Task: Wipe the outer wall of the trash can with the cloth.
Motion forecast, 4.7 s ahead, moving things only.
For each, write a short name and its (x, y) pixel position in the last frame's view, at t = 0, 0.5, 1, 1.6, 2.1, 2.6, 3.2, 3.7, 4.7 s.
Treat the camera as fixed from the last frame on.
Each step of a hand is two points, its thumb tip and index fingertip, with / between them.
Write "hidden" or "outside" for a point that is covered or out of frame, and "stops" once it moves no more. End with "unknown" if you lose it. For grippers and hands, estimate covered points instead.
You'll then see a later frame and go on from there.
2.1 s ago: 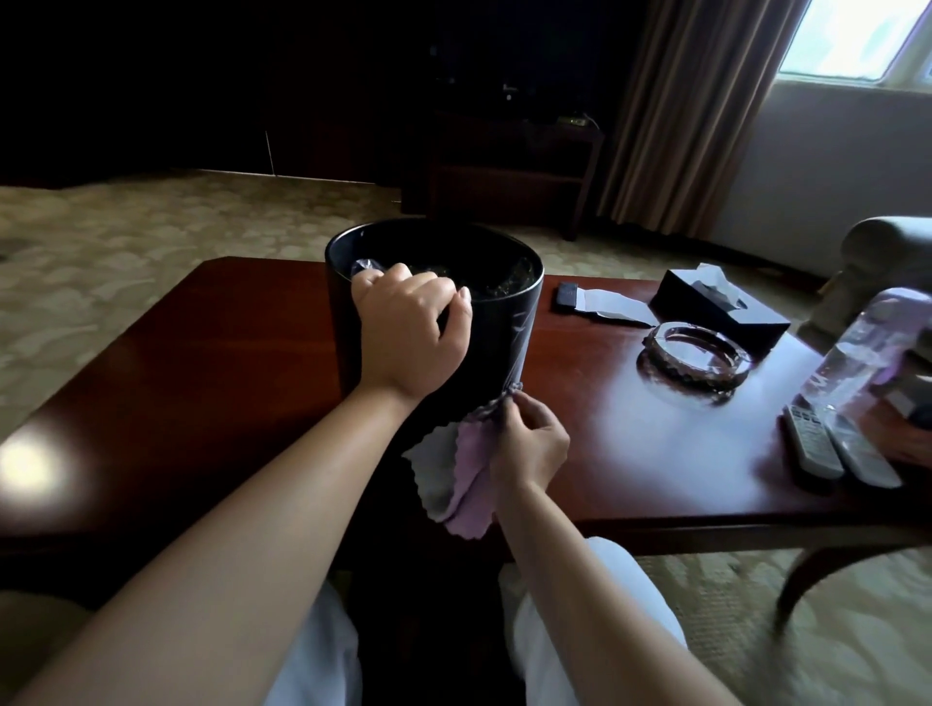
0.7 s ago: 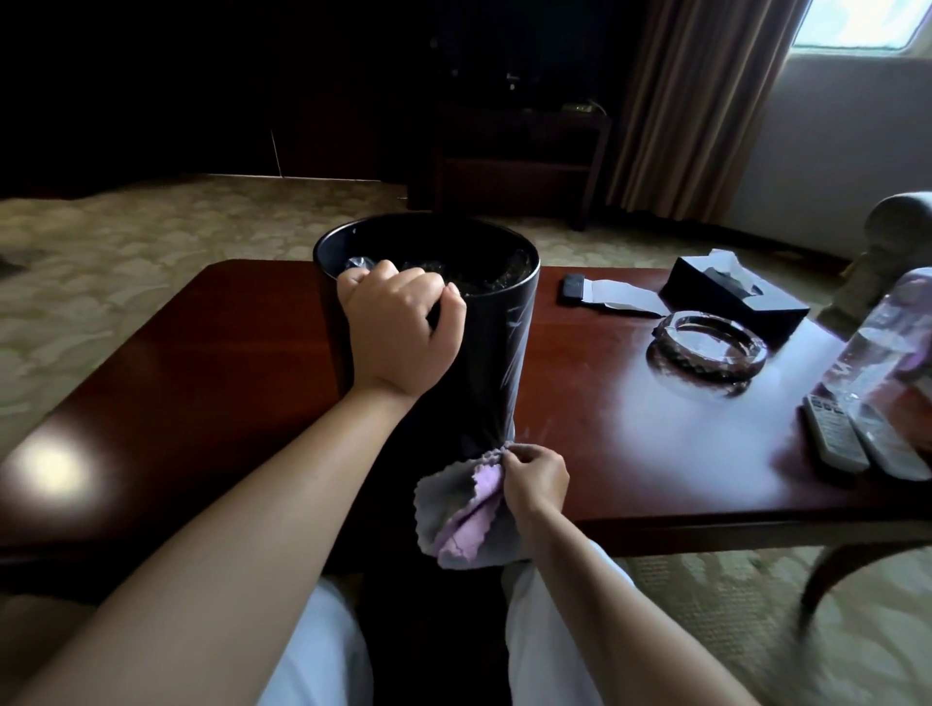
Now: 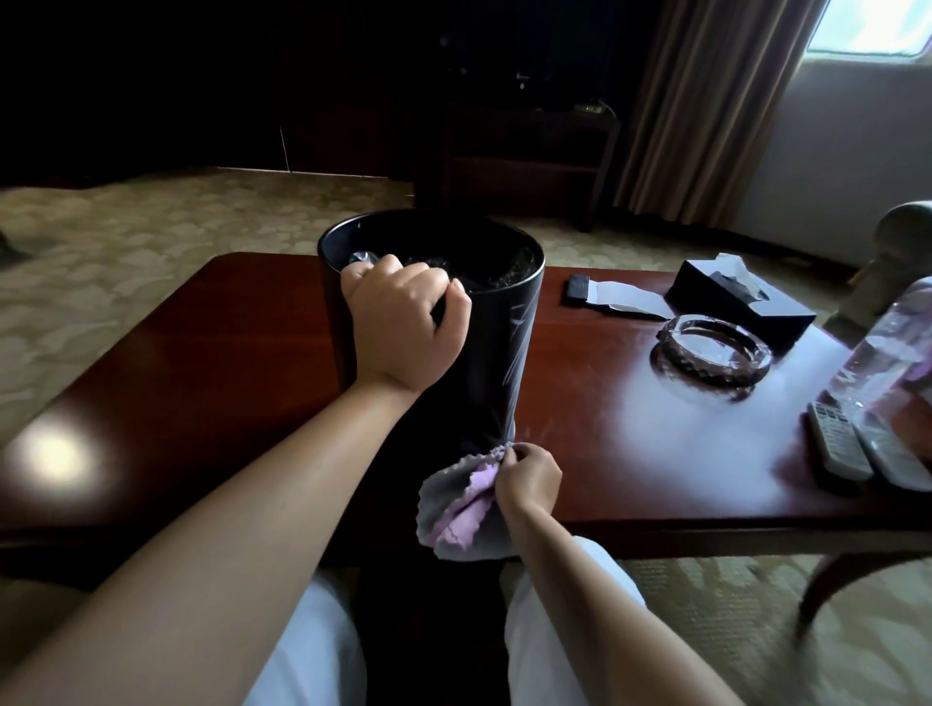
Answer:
gray and pink cloth: (465, 508) (473, 504) (474, 500) (474, 513) (472, 516) (466, 516) (468, 522) (455, 447) (467, 427)
right hand: (512, 447)/(501, 450) (512, 441)/(506, 441) (512, 435)/(507, 436) (502, 444)/(503, 443) (501, 451)/(500, 446) (502, 450)/(501, 446) (497, 456)/(496, 454) (500, 380)/(497, 371) (512, 335)/(508, 334)

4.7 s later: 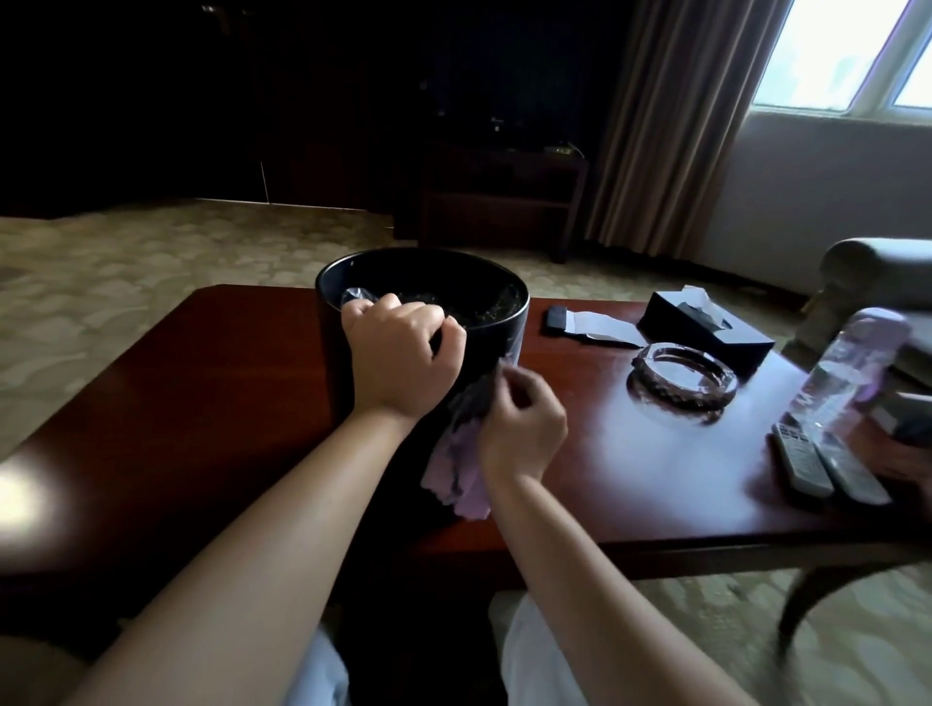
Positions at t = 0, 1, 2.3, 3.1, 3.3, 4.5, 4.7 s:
gray and pink cloth: (460, 456) (447, 440) (418, 526) (410, 538) (410, 549) (430, 550) (435, 547)
left hand: (446, 313)/(427, 347) (446, 314)/(426, 349) (420, 314)/(381, 352) (439, 318)/(421, 347) (439, 317)/(425, 348) stops
right hand: (501, 367)/(497, 365) (504, 347)/(501, 343) (467, 455)/(460, 458) (474, 484)/(472, 480) (470, 497)/(467, 494) (481, 488)/(477, 487) (485, 479)/(481, 481)

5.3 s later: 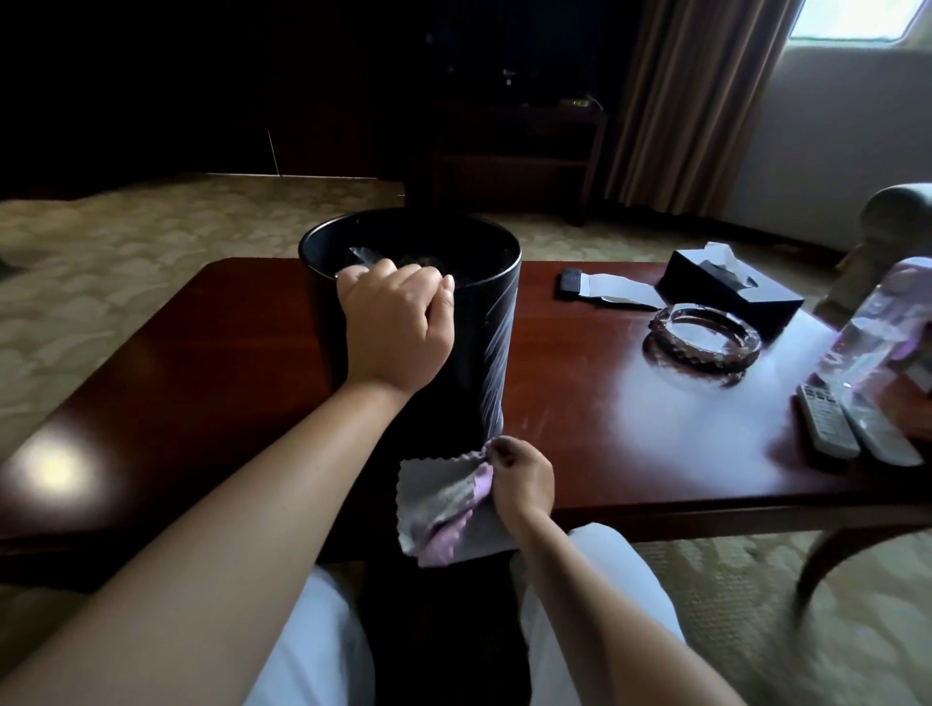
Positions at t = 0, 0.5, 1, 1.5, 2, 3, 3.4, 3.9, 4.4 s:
gray and pink cloth: (449, 508) (448, 512) (447, 519) (451, 518) (445, 507) (416, 489) (445, 480) (430, 495) (444, 464)
right hand: (489, 450)/(483, 452) (490, 448)/(485, 449) (493, 451)/(486, 455) (495, 450)/(487, 456) (490, 435)/(486, 437) (469, 409)/(473, 383) (476, 377)/(471, 371) (477, 377)/(472, 375) (483, 368)/(479, 363)

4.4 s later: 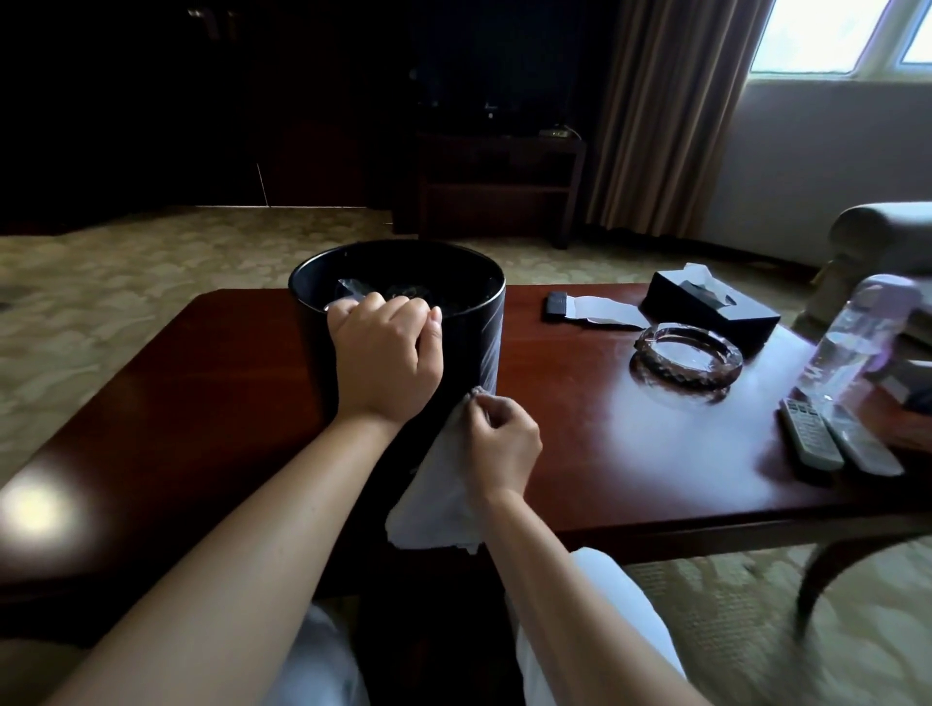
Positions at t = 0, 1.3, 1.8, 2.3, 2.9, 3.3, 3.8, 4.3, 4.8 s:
gray and pink cloth: (437, 492) (427, 531) (427, 532) (419, 543) (420, 538) (419, 535) (433, 536) (439, 540) (441, 545)
left hand: (427, 305)/(417, 341) (427, 305)/(414, 341) (420, 302)/(405, 345) (432, 293)/(417, 334) (448, 293)/(434, 330) stops
right hand: (472, 394)/(468, 390) (478, 460)/(476, 453) (477, 471)/(474, 466) (473, 482)/(471, 477) (478, 482)/(478, 476) (479, 484)/(476, 475) (482, 485)/(477, 477) (485, 482)/(479, 473) (479, 474)/(476, 472)

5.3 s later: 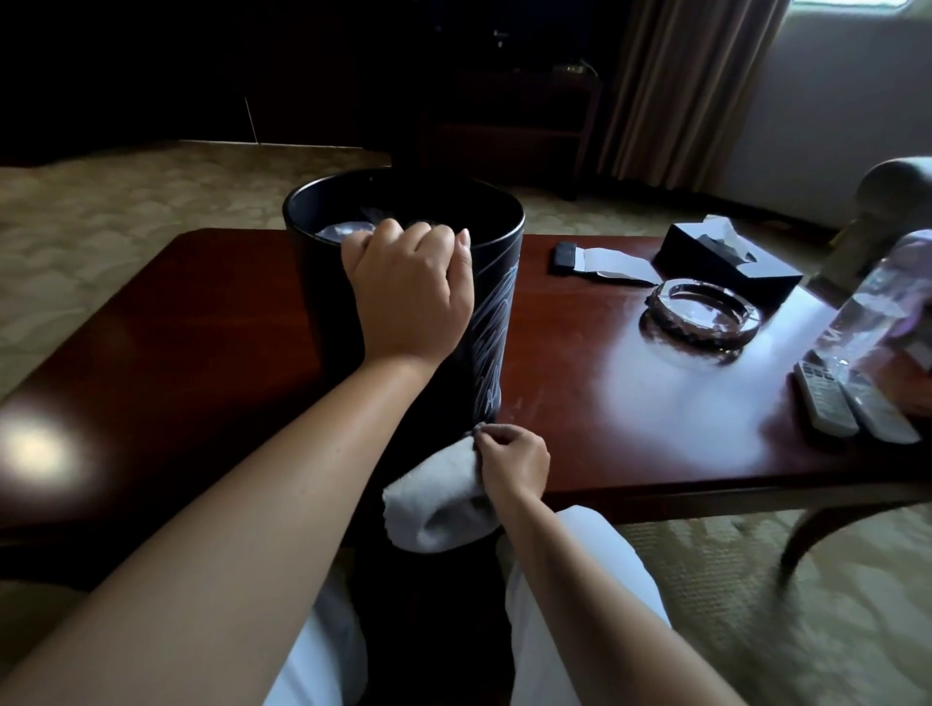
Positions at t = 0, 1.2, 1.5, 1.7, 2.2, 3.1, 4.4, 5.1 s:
gray and pink cloth: (438, 499) (423, 467) (413, 489) (411, 486) (402, 467) (428, 459) (430, 479) (466, 457)
right hand: (480, 425)/(477, 422) (475, 344)/(478, 333) (469, 418)/(467, 409) (473, 405)/(473, 397) (468, 396)/(465, 389) (480, 356)/(481, 348) (491, 429)/(487, 425) (510, 409)/(506, 406)

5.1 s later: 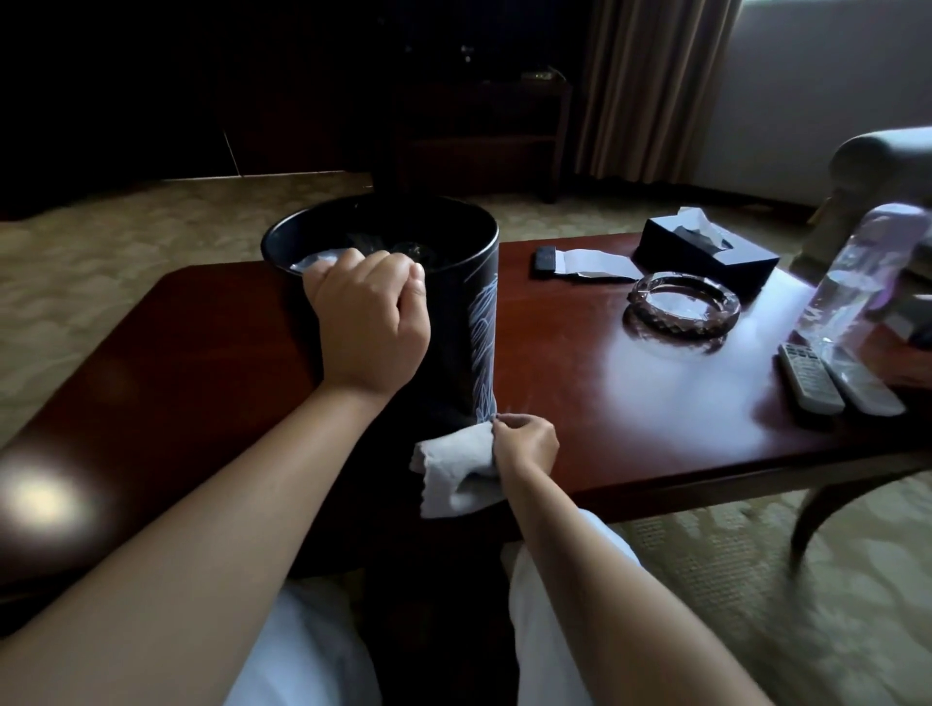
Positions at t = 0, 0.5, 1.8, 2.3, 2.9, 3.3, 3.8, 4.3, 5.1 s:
black trash can: (390, 326) (391, 326) (384, 323) (377, 322) stops
gray and pink cloth: (459, 469) (441, 497) (445, 506) (450, 502) (458, 488) (459, 475) (459, 512) (463, 461) (442, 498)
left hand: (406, 264)/(401, 300) (407, 257)/(392, 304) (377, 249)/(370, 296) stops
right hand: (497, 418)/(493, 415) (485, 431)/(482, 429) (475, 435)/(470, 433) (470, 432)/(468, 430) (476, 429)/(471, 425) (481, 416)/(479, 415) (464, 444)/(461, 440) (488, 405)/(487, 407) (462, 434)/(467, 433)

